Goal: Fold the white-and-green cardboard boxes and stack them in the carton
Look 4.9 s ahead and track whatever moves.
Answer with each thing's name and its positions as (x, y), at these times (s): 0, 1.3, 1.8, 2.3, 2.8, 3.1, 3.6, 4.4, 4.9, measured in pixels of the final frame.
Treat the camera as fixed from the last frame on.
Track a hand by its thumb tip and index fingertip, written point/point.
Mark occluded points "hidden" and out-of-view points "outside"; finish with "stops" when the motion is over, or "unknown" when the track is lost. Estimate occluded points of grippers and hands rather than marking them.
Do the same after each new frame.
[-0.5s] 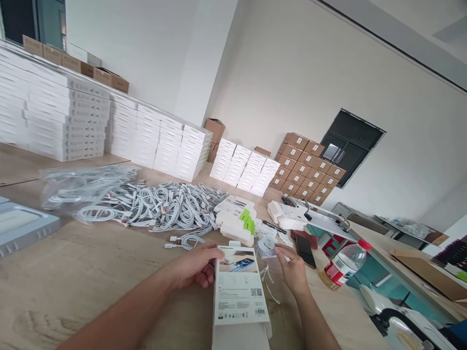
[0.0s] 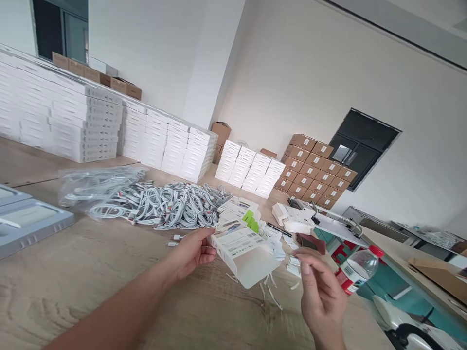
white-and-green cardboard box: (242, 249) hidden hidden hidden (248, 239) (244, 227) (241, 270) (225, 295) (227, 298)
plastic tray with charger and cable: (28, 223) outside outside (228, 225) (290, 240) (282, 241) hidden hidden hidden
right hand: (304, 266)/(299, 259) outside/(7, 273) outside/(47, 259) (233, 233)/(252, 211) (288, 247)/(303, 238) (273, 247)/(284, 230) (270, 249)/(274, 232) (259, 253)/(255, 244) (259, 256)/(257, 263)

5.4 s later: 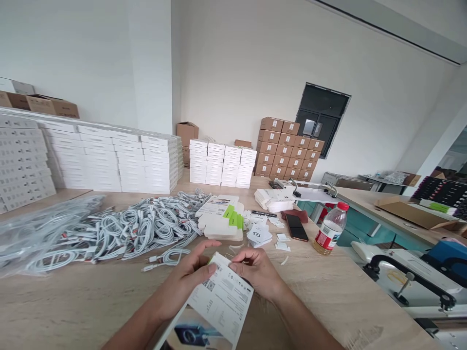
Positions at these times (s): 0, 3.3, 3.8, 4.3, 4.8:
right hand: (230, 266)/(233, 266) (193, 317)/(174, 317) (206, 293)/(191, 290) (204, 273)/(197, 271) (251, 229)/(243, 235)

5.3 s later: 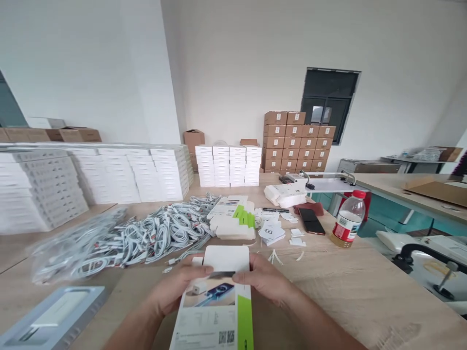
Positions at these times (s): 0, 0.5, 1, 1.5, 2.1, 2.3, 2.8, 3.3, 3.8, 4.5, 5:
white-and-green cardboard box: (217, 306) (217, 327) (218, 326) (225, 323) (226, 322) (225, 323) (228, 320) (223, 322) (224, 327) (225, 337) (217, 330)
small white hang tab: hidden hidden hidden hidden hidden (292, 240) (285, 236) (231, 266) (228, 273) (231, 273) (233, 273)
left hand: (212, 260)/(219, 250) (224, 294)/(233, 277) (221, 301)/(230, 281) (228, 301)/(240, 281) (231, 285)/(239, 262) (230, 286)/(238, 270) (232, 266)/(236, 281) (231, 266)/(234, 280) (235, 277)/(234, 294) (236, 289)/(236, 306) (231, 282)/(229, 296)
right hand: (234, 272)/(230, 255) (245, 285)/(246, 284) (241, 282)/(240, 293) (249, 278)/(251, 282) (290, 240)/(285, 229) (299, 245)/(295, 241) (286, 239)/(286, 239) (245, 263)/(239, 274) (234, 272)/(226, 275) (233, 281)/(239, 297) (258, 257)/(257, 269)

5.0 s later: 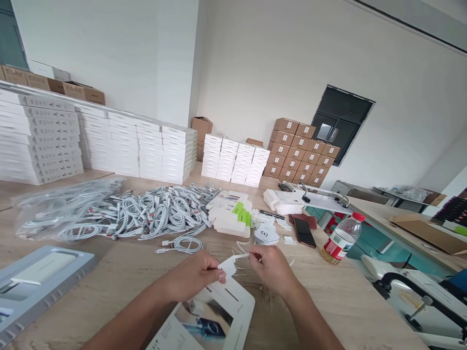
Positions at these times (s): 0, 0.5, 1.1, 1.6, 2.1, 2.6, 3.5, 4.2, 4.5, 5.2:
white-and-green cardboard box: (204, 319) (205, 315) (215, 300) (218, 300) (218, 298) (220, 299) (221, 302) (219, 280) (216, 280) (222, 267)
small white hang tab: (228, 266) (225, 263) (235, 254) (230, 253) (227, 252) hidden hidden hidden hidden hidden
left hand: (225, 274)/(220, 288) (224, 271)/(218, 283) (220, 262)/(222, 244) (223, 259)/(223, 257) (224, 251)/(223, 252) (230, 261)/(226, 258) (229, 257)/(222, 262) (204, 232)/(241, 244) (204, 234)/(244, 244) (221, 239)/(233, 246)
right hand: (254, 255)/(250, 268) (265, 263)/(260, 272) (246, 251)/(241, 252) (243, 254)/(234, 257) (241, 256)/(230, 260) (240, 269)/(237, 244) (240, 257)/(239, 247) (258, 238)/(256, 230) (250, 243)/(250, 236) (240, 258)/(229, 257)

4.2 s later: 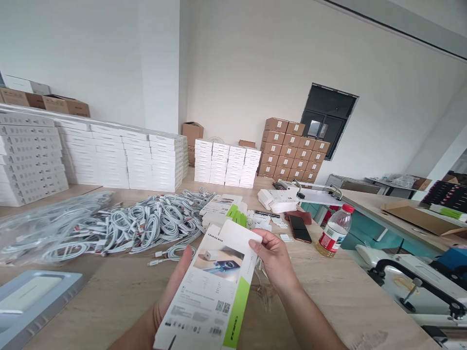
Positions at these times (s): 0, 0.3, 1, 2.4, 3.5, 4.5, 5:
white-and-green cardboard box: (213, 287) (209, 288) (216, 273) (218, 301) (218, 302) (211, 305) (211, 304)
left hand: (195, 240)/(234, 248) (195, 242)/(237, 248) (212, 246)/(227, 251) (217, 255)/(221, 251) (219, 260)/(220, 244) (213, 264)/(218, 253) (210, 252)/(212, 244)
right hand: (251, 240)/(249, 232) (243, 246)/(243, 239) (233, 263)/(223, 263) (243, 244)/(240, 237) (237, 258)/(242, 262) (233, 258)/(227, 265) (238, 249)/(229, 259)

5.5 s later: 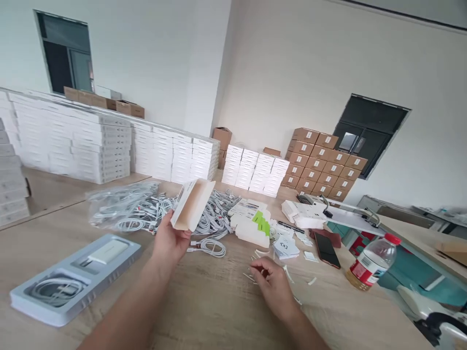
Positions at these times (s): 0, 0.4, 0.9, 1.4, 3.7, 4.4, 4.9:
white-and-green cardboard box: (230, 243) (224, 217) (236, 227) (239, 232) hidden (255, 237) (254, 237)
plastic tray with charger and cable: (79, 275) (79, 275) (79, 275) (79, 275) (177, 228) (291, 234) (292, 237)
right hand: (250, 266)/(247, 268) (277, 250)/(276, 242) (283, 249)/(279, 249) (306, 242)/(302, 244) (189, 240)/(203, 205) (293, 242)/(305, 228) (295, 242)/(307, 230)

